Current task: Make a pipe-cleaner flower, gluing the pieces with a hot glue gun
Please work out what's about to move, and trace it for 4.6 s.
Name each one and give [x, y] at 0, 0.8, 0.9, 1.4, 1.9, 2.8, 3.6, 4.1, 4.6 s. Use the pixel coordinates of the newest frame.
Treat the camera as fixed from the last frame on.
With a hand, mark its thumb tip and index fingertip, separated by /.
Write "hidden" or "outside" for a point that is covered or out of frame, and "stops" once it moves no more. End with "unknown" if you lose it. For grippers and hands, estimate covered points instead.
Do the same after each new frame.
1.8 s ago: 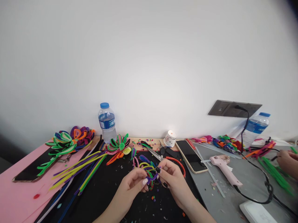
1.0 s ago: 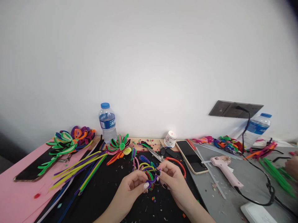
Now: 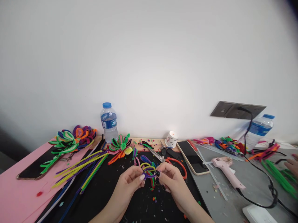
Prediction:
left hand: [146, 175]/[144, 174] [143, 173]/[142, 173] [143, 173]/[142, 173] [144, 173]/[142, 172] [143, 173]/[143, 173] [146, 180]/[146, 172] [147, 179]/[146, 177] [147, 179]/[146, 178] [147, 180]/[145, 161]
right hand: [156, 171]/[159, 176] [152, 177]/[155, 182] [152, 177]/[155, 182] [150, 179]/[153, 183] [152, 176]/[155, 178] [152, 176]/[155, 178] [153, 176]/[155, 179] [153, 176]/[155, 179] [155, 172]/[158, 175]

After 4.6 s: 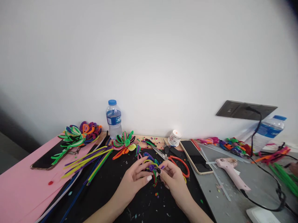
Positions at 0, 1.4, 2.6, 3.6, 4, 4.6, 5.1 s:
purple pipe cleaner: [152, 168] [153, 169] [153, 171] [153, 177] stops
left hand: [151, 176]/[148, 157] [139, 162]/[139, 160] [142, 164]/[143, 161] [153, 179]/[154, 177] [154, 180]/[154, 179] [152, 179]/[153, 175] [145, 167]/[146, 164]

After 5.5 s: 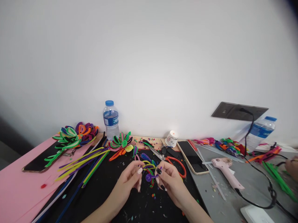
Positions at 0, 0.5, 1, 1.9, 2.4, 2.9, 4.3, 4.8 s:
purple pipe cleaner: [149, 178] [149, 180] [149, 180] [144, 166] [143, 165] [142, 166] [144, 168] [144, 170]
pink hot glue gun: [225, 169] [225, 169] [225, 169] [225, 169] [226, 168] [226, 164] [171, 172] [171, 172]
left hand: [142, 169]/[144, 167] [150, 181]/[150, 181] [150, 182]/[150, 181] [144, 171]/[142, 168] [141, 167]/[141, 164] [140, 168]/[140, 165] [141, 170]/[141, 168] [142, 171]/[141, 170]
right hand: [158, 169]/[160, 174] [156, 173]/[158, 177] [156, 173]/[158, 177] [194, 153]/[193, 149] [223, 170]/[234, 170] [220, 163]/[225, 164] [166, 179]/[165, 176] [166, 178]/[166, 175]

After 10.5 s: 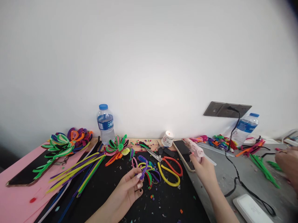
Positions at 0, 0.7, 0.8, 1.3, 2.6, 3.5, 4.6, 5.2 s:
purple pipe cleaner: [143, 173] [144, 175] [143, 175] [146, 176] [143, 175] [141, 173] [150, 183] [149, 185]
pink hot glue gun: [197, 151] [214, 161] stops
left hand: [141, 175]/[141, 171] [143, 176]/[141, 173] [143, 176]/[141, 173] [145, 178]/[144, 176] [142, 175]/[141, 172] [139, 172]/[138, 169] [148, 185]/[149, 185] [149, 187]/[149, 181]
right hand: [192, 155]/[191, 154] [199, 152]/[198, 149] [180, 152]/[176, 153] [152, 160]/[152, 165] [151, 167]/[155, 171] [146, 172]/[149, 180] [152, 167]/[155, 170] [151, 168]/[155, 171]

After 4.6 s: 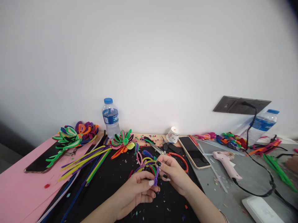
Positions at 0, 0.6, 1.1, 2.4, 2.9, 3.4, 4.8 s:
purple pipe cleaner: [156, 179] [155, 180] [154, 179] [149, 172] [148, 170] [150, 174] [149, 176]
left hand: [154, 181]/[155, 180] [155, 183]/[155, 176] [153, 183]/[153, 176] [147, 173]/[147, 167] [148, 172]/[146, 167] [151, 176]/[149, 170] [150, 179]/[148, 172]
right hand: [158, 163]/[161, 166] [157, 164]/[160, 167] [157, 166]/[160, 169] [157, 168]/[159, 172] [156, 169]/[158, 174] [158, 167]/[161, 170] [155, 174]/[158, 177]

